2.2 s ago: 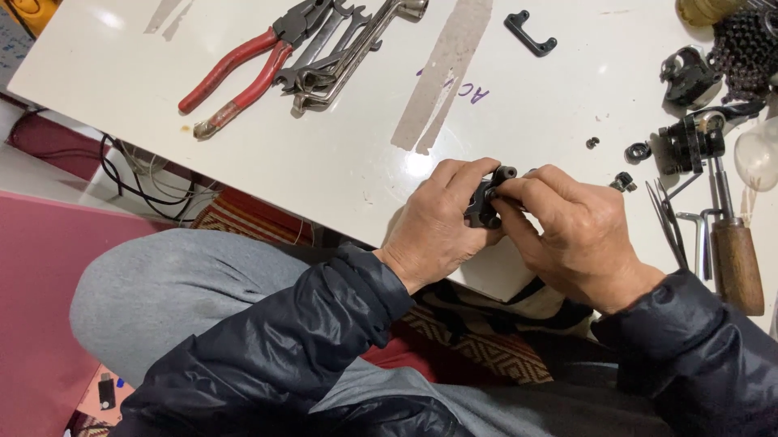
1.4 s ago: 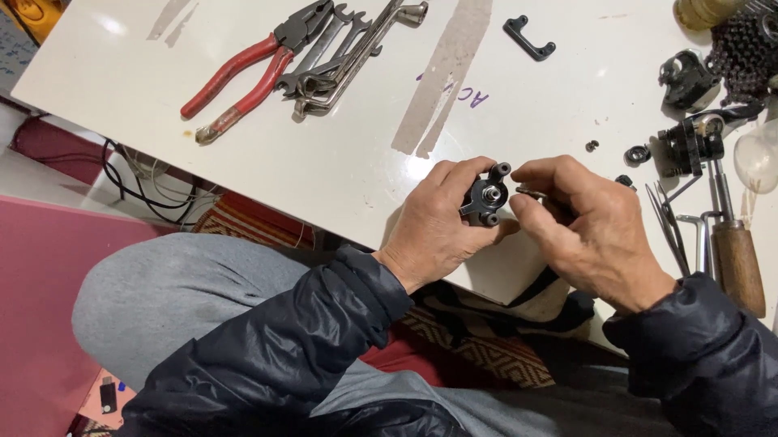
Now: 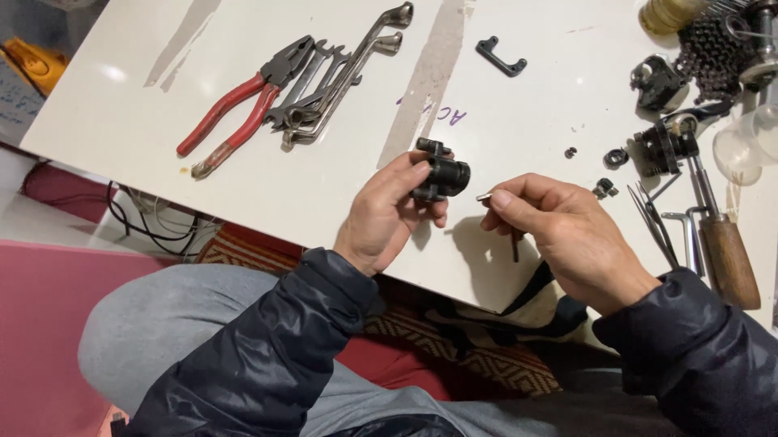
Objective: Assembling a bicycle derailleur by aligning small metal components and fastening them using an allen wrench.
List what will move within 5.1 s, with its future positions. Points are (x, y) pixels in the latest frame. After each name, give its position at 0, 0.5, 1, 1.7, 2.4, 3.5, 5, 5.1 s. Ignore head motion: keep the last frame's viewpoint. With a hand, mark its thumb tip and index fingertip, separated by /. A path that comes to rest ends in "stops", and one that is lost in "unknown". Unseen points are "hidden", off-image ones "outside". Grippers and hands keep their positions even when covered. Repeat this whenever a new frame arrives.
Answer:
black cylindrical metal component with two spring bolts: (441, 174) (438, 180) (442, 181) (458, 189) (448, 190) (446, 197) (462, 219) (460, 217)
L-shaped steel allen wrench: (511, 228) (491, 232) (485, 236) (496, 237) (484, 232) (536, 223) (494, 238) (498, 234)
left hand: (424, 167)/(448, 158) (420, 167)/(456, 166) (425, 166)/(457, 165) (438, 173)/(468, 175) (436, 171)/(463, 181) (478, 215)/(450, 204) (460, 239)/(461, 206) (472, 233)/(461, 203)
right hand: (494, 195)/(485, 212) (481, 197)/(478, 222) (481, 196)/(472, 225) (488, 202)/(479, 225) (486, 188)/(479, 225) (522, 195)/(513, 197) (481, 219)/(475, 218) (481, 221)/(473, 215)

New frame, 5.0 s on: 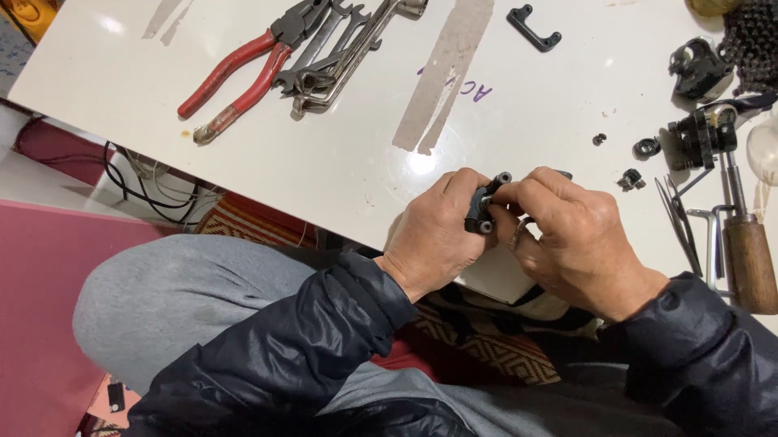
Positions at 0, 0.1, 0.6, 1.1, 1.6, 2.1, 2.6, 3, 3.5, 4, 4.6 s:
black cylindrical metal component with two spring bolts: (484, 204) (483, 202) (481, 184) (486, 175) (454, 163) (455, 173) (458, 177) (458, 181) (464, 185) (466, 178) (472, 174)
L-shaped steel allen wrench: (520, 227) (524, 223) (548, 199) (535, 191) (534, 167) (522, 180) (512, 192) (536, 181) (507, 196) (513, 203) (506, 233)
left hand: (480, 225)/(485, 190) (495, 219)/(486, 187) (506, 217)/(480, 162) (485, 175)/(482, 162) (430, 148)/(469, 143) (435, 158)/(476, 155) (443, 162)/(482, 160) (451, 167)/(487, 167) (453, 166)/(490, 172) (443, 162)/(487, 164) (448, 151)/(489, 156)
right hand: (507, 205)/(502, 204) (507, 207)/(500, 201) (507, 198)/(498, 180) (509, 201)/(500, 166) (541, 176)/(522, 170) (521, 190)/(518, 173) (514, 200)/(516, 181) (524, 187)/(516, 178) (514, 194)/(518, 184) (512, 203)/(502, 201) (513, 190)/(506, 212)

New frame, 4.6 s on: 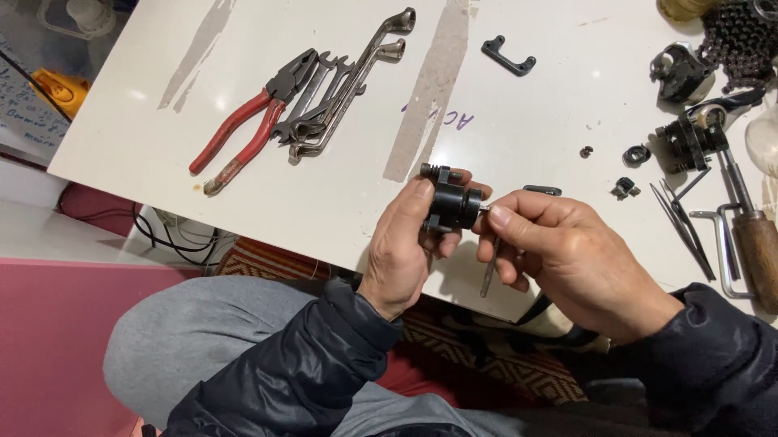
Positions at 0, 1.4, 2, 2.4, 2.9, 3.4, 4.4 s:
black and cream striped cloth: (550, 323) (550, 323) (559, 303) (571, 322) (594, 321) (597, 327) hidden
left hand: (425, 186)/(467, 184) (469, 239)/(449, 197) (491, 246)/(441, 188) (494, 248)/(443, 189) (487, 255)/(448, 175) (493, 263)/(447, 175) (474, 247)/(446, 202)
right hand: (493, 214)/(489, 236) (470, 210)/(468, 197) (556, 313)/(567, 262) (592, 291)/(570, 277) (615, 277)/(643, 263) (612, 281)/(625, 248) unknown

